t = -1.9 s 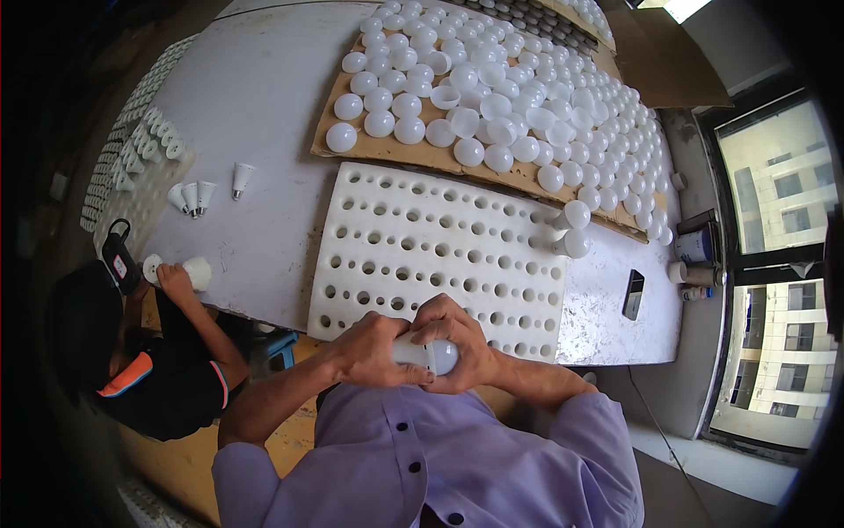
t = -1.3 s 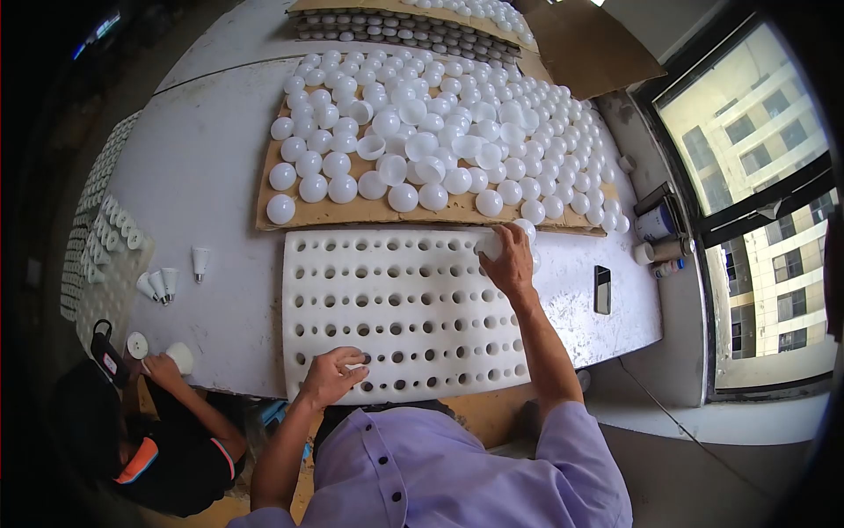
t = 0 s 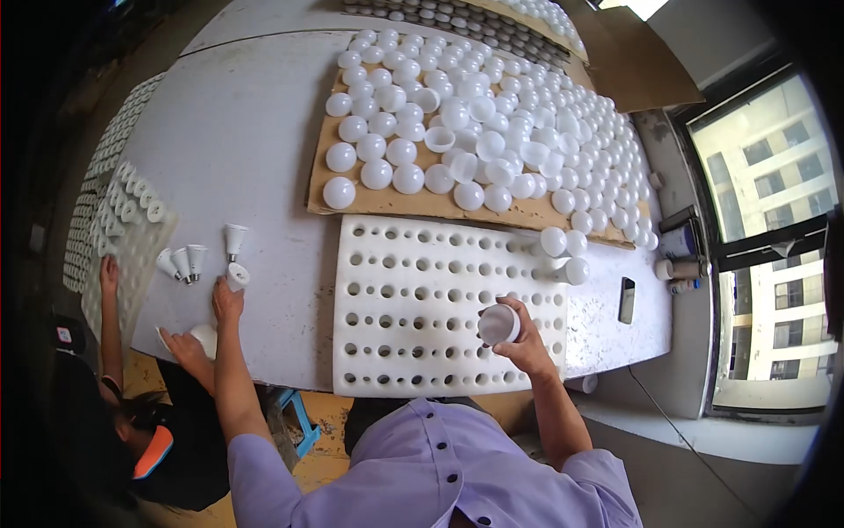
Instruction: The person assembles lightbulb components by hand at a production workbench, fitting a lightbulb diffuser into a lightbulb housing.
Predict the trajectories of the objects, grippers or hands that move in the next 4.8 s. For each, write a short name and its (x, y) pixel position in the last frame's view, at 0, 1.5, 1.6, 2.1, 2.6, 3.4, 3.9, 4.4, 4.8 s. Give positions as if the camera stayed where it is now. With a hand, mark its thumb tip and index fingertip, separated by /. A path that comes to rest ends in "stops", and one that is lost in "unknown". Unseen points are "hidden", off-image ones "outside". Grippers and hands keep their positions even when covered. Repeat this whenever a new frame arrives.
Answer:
white lightbulb housing: (237, 276) (421, 393) (422, 394) (449, 413) (434, 380) (394, 347) (531, 279) (475, 324) (463, 330)
white dome diffuser: (498, 325) (451, 394) (451, 397) (478, 420) (457, 388) (405, 337) (552, 270) (505, 313) (492, 323)
left hand: (239, 290)/(226, 278) (440, 428)/(426, 394) (442, 430)/(426, 396) (470, 449)/(444, 420) (443, 419)/(437, 399) (414, 374)/(401, 361) (416, 369)/(402, 350) (471, 348)/(468, 333) (459, 349)/(460, 339)
right hand: (491, 350)/(499, 301) (449, 423)/(434, 375) (446, 424)/(431, 379) (457, 442)/(457, 418) (446, 401)/(434, 380) (396, 358)/(391, 321) (534, 285)/(555, 256) (496, 350)/(493, 295) (480, 365)/(483, 305)

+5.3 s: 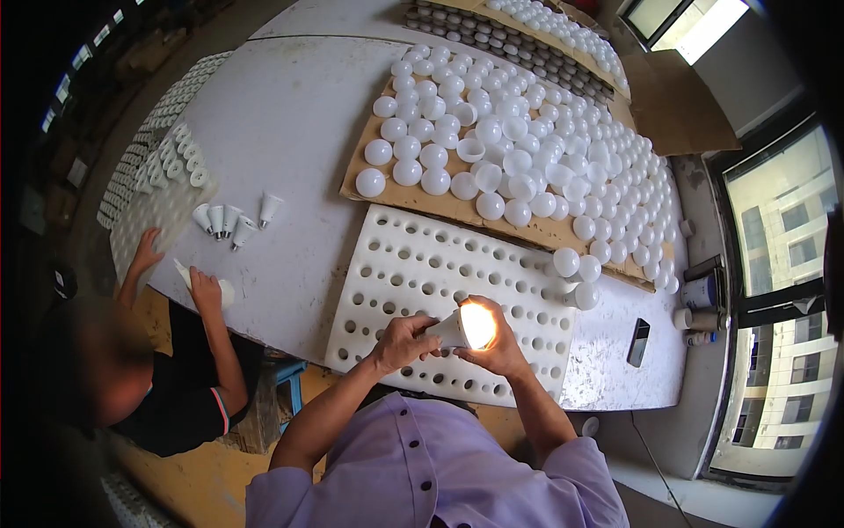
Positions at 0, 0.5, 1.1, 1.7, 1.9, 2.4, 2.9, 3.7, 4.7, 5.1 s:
white lightbulb housing: (450, 331) (447, 332) (500, 295) (513, 277) (516, 271) (525, 259) stops
white dome diffuser: (476, 325) (474, 327) (527, 294) (539, 251) stops
white lightbulb housing: (243, 232) (243, 232) (243, 232) (243, 232) (243, 232) (259, 194) (373, 260) (405, 356) (412, 381) (426, 323)
white dome diffuser: hidden hidden hidden hidden hidden hidden (478, 318) (448, 356) (442, 392) (449, 335)
left hand: (438, 342)/(443, 332) (436, 343)/(438, 331) (412, 337)/(414, 323) (293, 291)/(287, 279) (261, 266)/(247, 250) (266, 250)/(251, 236) (336, 320)/(349, 300) (413, 390)/(416, 355) (421, 409)/(415, 383) (424, 350)/(422, 332)
right hand: (454, 355)/(470, 298) (452, 355)/(471, 297) (507, 307)/(535, 270) (527, 202)/(534, 168) (541, 183)/(540, 171) (464, 329)/(466, 306) (488, 323)/(482, 292) (438, 385)/(436, 332) (419, 400)/(418, 367) (435, 354)/(438, 316)

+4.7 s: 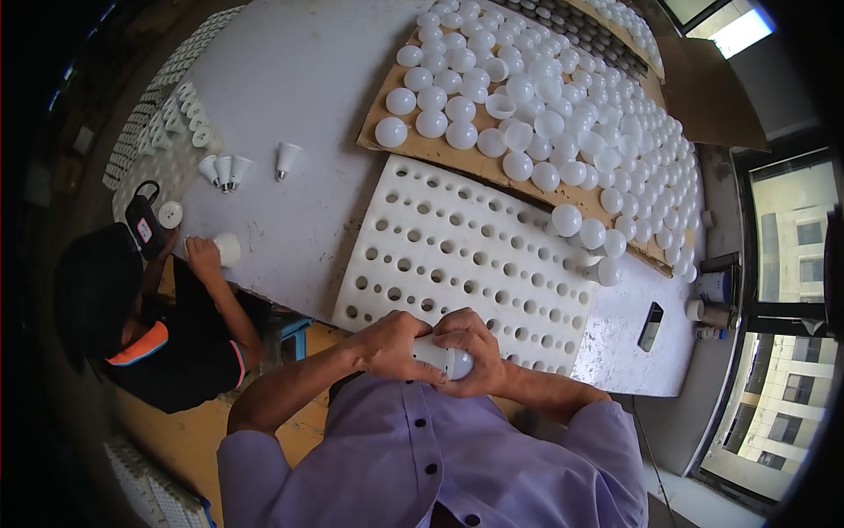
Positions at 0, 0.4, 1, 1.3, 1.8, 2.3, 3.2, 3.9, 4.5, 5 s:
white lightbulb housing: (430, 352) (439, 302) hidden hidden hidden hidden hidden hidden hidden hidden
white dome diffuser: (458, 363) (469, 300) (539, 206) stops
white lightbulb housing: hidden hidden (255, 200) (255, 200) (258, 204) (395, 299) (402, 339) (416, 304) hidden hidden
white dome diffuser: hidden hidden hidden (513, 138) (496, 199) (463, 301) (432, 341) (447, 303) (508, 193) (508, 193)
white dome diffuser: hidden hidden hidden hidden hidden hidden hidden hidden (516, 162) (550, 180)
left hand: (435, 382)/(430, 352) (442, 316)/(440, 295) (322, 253)/(318, 238) (251, 228)/(243, 206) (265, 220)/(253, 207) (396, 320)/(407, 300) (409, 365)/(407, 332) (424, 313)/(428, 311) (374, 279)/(352, 268) (326, 210)/(311, 192)
right hand: (434, 371)/(437, 336) (454, 321)/(461, 280) (519, 156)/(533, 123) (495, 151)/(509, 114) (476, 265)/(497, 233) (458, 338)/(463, 268) (420, 370)/(415, 310) (429, 327)/(436, 283) (511, 167)/(523, 147) (565, 186)/(553, 161)

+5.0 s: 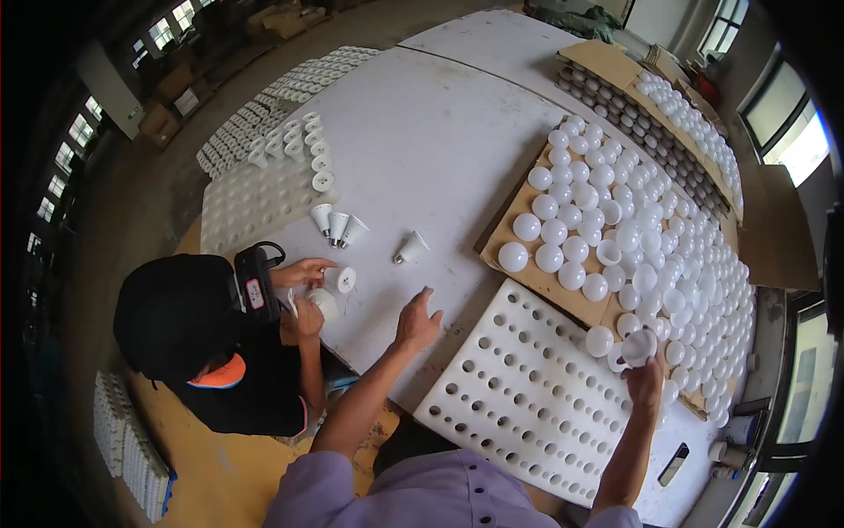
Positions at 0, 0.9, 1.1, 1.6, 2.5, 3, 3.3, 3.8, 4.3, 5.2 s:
white lightbulb housing: (413, 247) (480, 381) (483, 426) (477, 434) (469, 435) (487, 445) (489, 429) (552, 327) hidden hidden
white dome diffuser: (640, 347) (554, 432) (533, 428) (514, 436) (493, 440) (509, 452) (509, 429) (570, 325) stops
white lightbulb housing: hidden (383, 296) (383, 296) (383, 296) (383, 296) (383, 296) (383, 296) (383, 296) (366, 255) (494, 475)
white dome diffuser: hidden hidden hidden hidden hidden hidden hidden (570, 278) (570, 271) (520, 419)
left hand: (439, 313)/(428, 290) (477, 398)/(490, 377) (483, 452)/(495, 419) (477, 461)/(484, 432) (465, 458)/(469, 434) (488, 468)/(486, 451) (497, 453)/(492, 440) (401, 334)/(394, 314) (361, 281)/(359, 259) (465, 439)/(475, 412)
right hand: (651, 358)/(646, 329) (536, 451)/(567, 409) (509, 456)/(540, 403) (494, 463)/(517, 414) (475, 461)/(490, 418) (484, 462)/(504, 438) (486, 446)/(505, 418) (560, 336)/(573, 307) (568, 282)/(586, 259) (496, 442)/(523, 391)

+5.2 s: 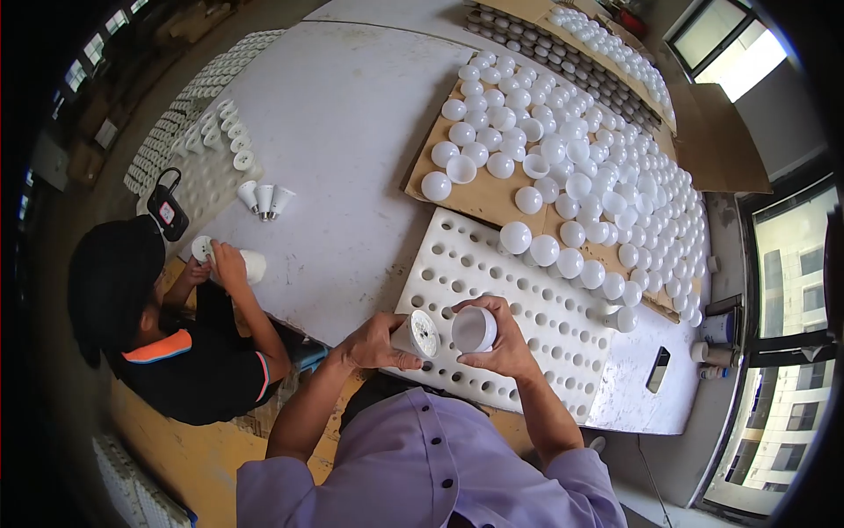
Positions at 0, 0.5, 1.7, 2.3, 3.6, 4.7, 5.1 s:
white lightbulb housing: (417, 334) (422, 384) (429, 383) (445, 373) (471, 383) (515, 362) hidden
white dome diffuser: (473, 329) (456, 365) (456, 376) (458, 370) (471, 382) (496, 347) (608, 312)
left hand: (423, 364)/(427, 337) (426, 396)/(420, 359) (442, 390)/(422, 357) (451, 383)/(424, 359) (465, 384)/(440, 367) (484, 327)/(496, 352) (442, 328)/(441, 333)
right hand: (457, 362)/(471, 302) (443, 394)/(444, 339) (435, 386)/(436, 354) (441, 382)/(442, 348) (460, 381)/(465, 365) (479, 360)/(506, 329) (597, 313)/(626, 302)

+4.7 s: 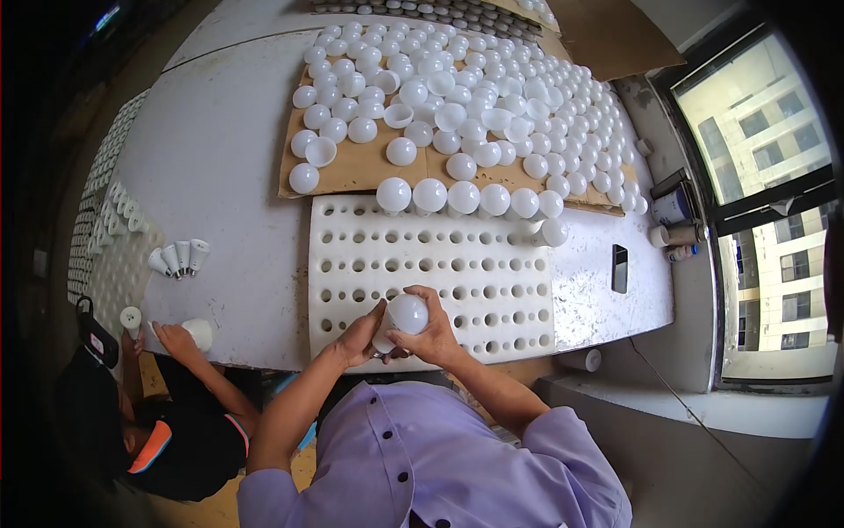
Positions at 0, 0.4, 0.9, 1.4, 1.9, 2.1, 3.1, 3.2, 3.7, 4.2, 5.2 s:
white dome diffuser: (407, 314) (526, 233) stops
white lightbulb housing: (199, 253) (199, 253) (199, 253) (199, 253) (244, 257) (263, 271) (350, 356) (350, 358) (350, 362) (359, 358) hidden
white dome diffuser: hidden hidden hidden (500, 161) (440, 286) (432, 290) (380, 348) (379, 353) (371, 366) (378, 361) hidden
left hand: (383, 299)/(410, 319) (350, 314)/(355, 319) (310, 313)/(312, 313) (202, 269)/(187, 257) (247, 270)/(233, 255) (272, 282)/(267, 269) (362, 385)/(357, 348) (363, 388)/(355, 353) (369, 382)/(358, 353) (371, 371)/(362, 357) (213, 244)/(195, 239)
right hand: (390, 335)/(407, 292) (514, 238)/(540, 215) (485, 160)/(506, 143) (483, 166)/(505, 136) (428, 302)/(442, 261) (424, 314)/(431, 261) (382, 382)/(359, 324) (382, 387)/(356, 327) (361, 383)/(340, 346) (365, 374)/(355, 348) (312, 192)/(299, 161)

